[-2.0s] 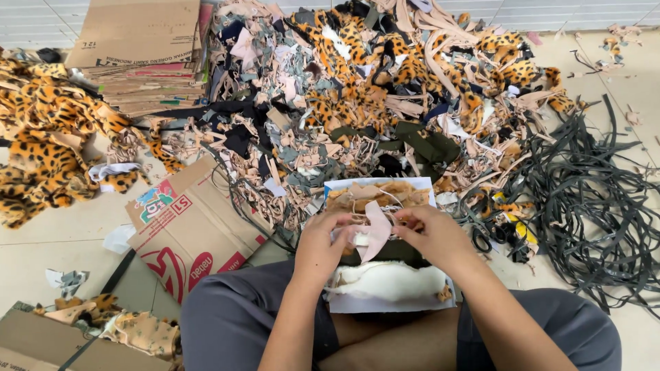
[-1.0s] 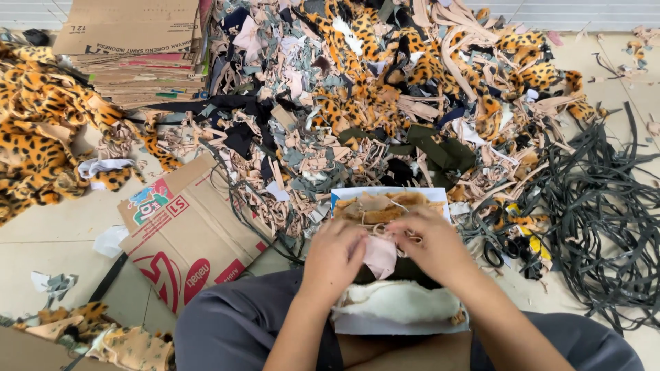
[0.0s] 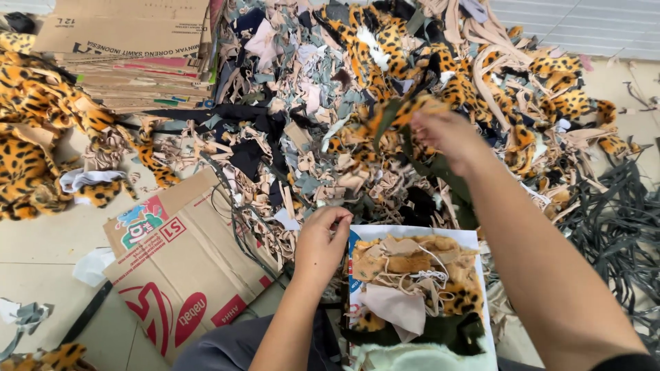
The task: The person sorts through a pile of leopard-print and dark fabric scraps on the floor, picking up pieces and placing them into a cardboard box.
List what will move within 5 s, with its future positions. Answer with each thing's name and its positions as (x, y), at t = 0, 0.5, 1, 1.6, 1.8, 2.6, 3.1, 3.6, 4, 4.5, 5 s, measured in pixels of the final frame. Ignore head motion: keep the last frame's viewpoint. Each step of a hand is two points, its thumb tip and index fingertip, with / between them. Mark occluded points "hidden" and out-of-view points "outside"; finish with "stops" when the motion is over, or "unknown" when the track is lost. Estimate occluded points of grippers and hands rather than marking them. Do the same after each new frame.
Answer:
long leopard-print strip: (397, 116) (442, 143) (331, 162) (312, 189) stops
bunch of beige fabric trimmings: hidden hidden hidden (424, 137) (456, 174) (431, 272) stops
bunch of grey-green fabric scraps: hidden hidden hidden hidden hidden hidden hidden hidden hidden (401, 153) (476, 217)
left hand: (345, 217)/(351, 218) (439, 190)/(399, 153) (352, 172)/(331, 158) (373, 216)/(373, 203) (381, 243)/(386, 227) (387, 247)/(393, 240) (378, 243)/(385, 237) (350, 231)/(359, 221) (335, 224)/(344, 213) (333, 222)/(341, 210) (382, 252)/(400, 237)
right hand: (414, 111)/(412, 123) (484, 114)/(463, 126) (399, 187)/(395, 179) (429, 147)/(431, 132) (478, 192)/(467, 192) (424, 210)/(420, 207) (411, 234)/(407, 226) (436, 263)/(434, 262) (349, 203)/(361, 180) (420, 133)/(430, 109) (539, 184)/(545, 166)

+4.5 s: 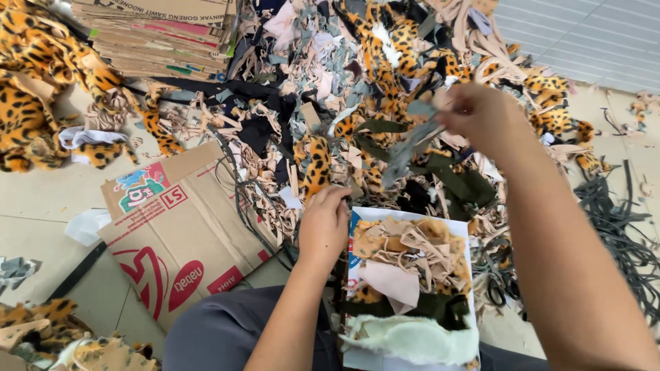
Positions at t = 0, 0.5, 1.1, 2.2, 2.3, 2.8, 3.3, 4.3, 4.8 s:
bunch of grey-green fabric scraps: (412, 142) (485, 201) (425, 217) (401, 238) stops
navy fabric strip: hidden hidden hidden hidden hidden hidden hidden (389, 160) (465, 116)
left hand: (342, 202)/(350, 192) (396, 227)/(413, 215) (411, 239)/(409, 204) (396, 273)/(399, 268) (397, 274)/(400, 268) (335, 209)/(345, 205) (341, 213)/(350, 209) (335, 212)/(344, 208) (356, 222)/(367, 218)
right hand: (435, 123)/(445, 103) (546, 171)/(553, 154) (451, 223)/(453, 204) (438, 268)/(432, 262) (445, 267)/(439, 259) (374, 190)/(374, 192) (384, 153)/(396, 144) (414, 144)/(417, 139) (546, 95)/(546, 103)

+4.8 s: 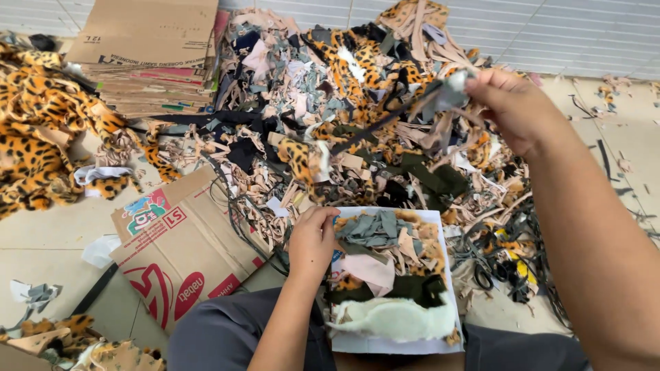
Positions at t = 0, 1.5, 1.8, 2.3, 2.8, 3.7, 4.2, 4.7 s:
navy fabric strip: (402, 111) (492, 130) (531, 189) (481, 231) (447, 247) (437, 247) stops
left hand: (329, 217)/(339, 213) (451, 113)/(457, 118) (418, 183)/(412, 168) (440, 245)/(449, 214) (405, 268)/(415, 232) (390, 255)/(392, 240) (397, 259)/(404, 245) (402, 261)/(412, 246)
right hand: (467, 85)/(468, 92) (456, 172)/(452, 174) (504, 195)/(506, 188) (477, 236)/(473, 227) (445, 246)/(433, 230) (482, 229)/(473, 221) (441, 234)/(435, 225) (511, 204)/(509, 201)

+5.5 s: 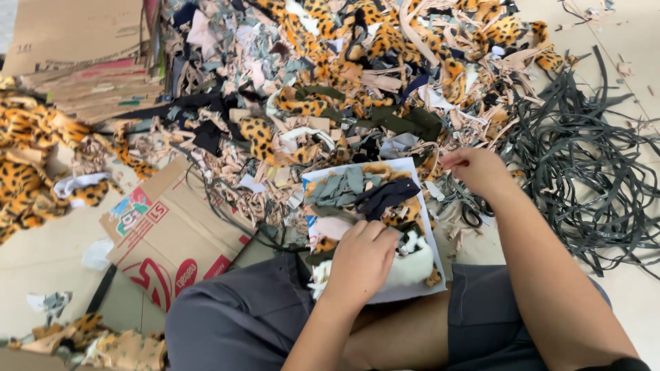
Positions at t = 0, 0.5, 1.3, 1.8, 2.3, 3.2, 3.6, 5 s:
long leopard-print strip: (258, 138) (258, 138) (258, 138) (258, 138) (258, 138) (258, 138) (258, 138) (370, 172)
bunch of beige and grey strips: hidden (423, 174) (471, 155) (376, 230) (376, 241) (375, 236) (372, 242) (372, 242)
left hand: (392, 243)/(395, 238) (391, 225)/(399, 220) (472, 180)/(461, 125) (368, 238)/(362, 230) (350, 249)/(353, 245) (357, 230)/(354, 230) (250, 151)/(251, 148) (320, 182)/(318, 172)
right hand: (451, 173)/(440, 167) (425, 176)/(423, 182) (499, 153)/(496, 143) (391, 219)/(388, 215) (404, 226)/(401, 221) (394, 232)/(381, 233) (306, 170)/(302, 170) (422, 157)/(421, 150)

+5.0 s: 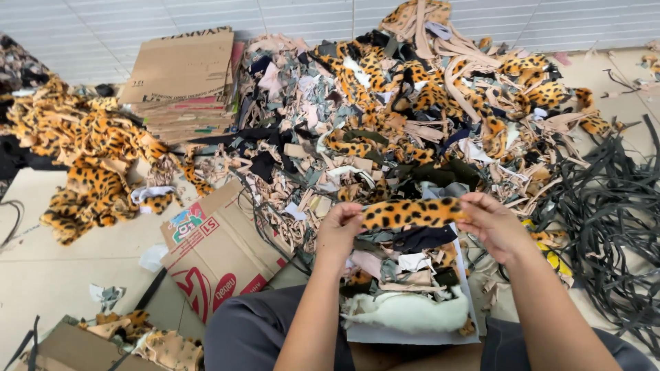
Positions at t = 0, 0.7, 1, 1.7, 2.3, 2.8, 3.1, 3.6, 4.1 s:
wide leopard-print piece: hidden hidden hidden (336, 110) (435, 258) (408, 246) stops
left hand: (363, 217)/(362, 208) (365, 225)/(367, 220) (363, 188)/(365, 185) (334, 157)/(352, 160) (376, 229)/(383, 219) (356, 243)/(355, 235) (358, 247)/(356, 238) (380, 256)/(380, 248) (370, 255)/(372, 251)
right hand: (462, 206)/(462, 198) (440, 213)/(440, 211) (376, 166)/(371, 166) (357, 93)/(364, 90) (472, 269)/(457, 258) (457, 245)/(458, 232) (459, 243)/(462, 227) (442, 254)/(437, 249) (446, 257)/(442, 255)

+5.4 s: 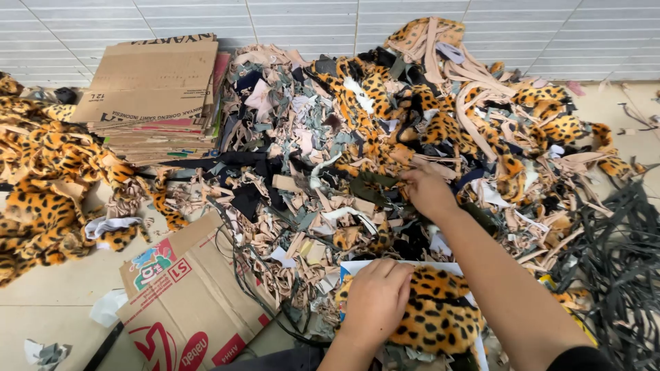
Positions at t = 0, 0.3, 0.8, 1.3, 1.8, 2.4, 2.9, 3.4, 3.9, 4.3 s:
short leopard-print strip: (397, 160) (395, 162) (440, 244) (417, 344) (406, 350) (414, 356) (429, 361) stops
dark olive fabric piece: (467, 225) (467, 225) (467, 225) (467, 225) (467, 225) (467, 225) (468, 221) (535, 196) (530, 233) (544, 262)
left hand: (408, 275)/(412, 272) (397, 274)/(402, 271) (411, 292)/(464, 298) (380, 343)/(375, 341) (359, 363)/(356, 353) (388, 360)/(386, 346) (412, 321)/(415, 309) (463, 246)/(461, 236) (489, 231)/(481, 235) (536, 238)/(534, 214)
right hand: (413, 185)/(403, 177) (407, 182)/(397, 170) (465, 246)/(472, 243) outside/(490, 367) outside/(469, 358) outside/(453, 370) (487, 244)/(484, 222) (564, 210)/(570, 177) (563, 232)/(570, 206) (567, 262)/(569, 225)

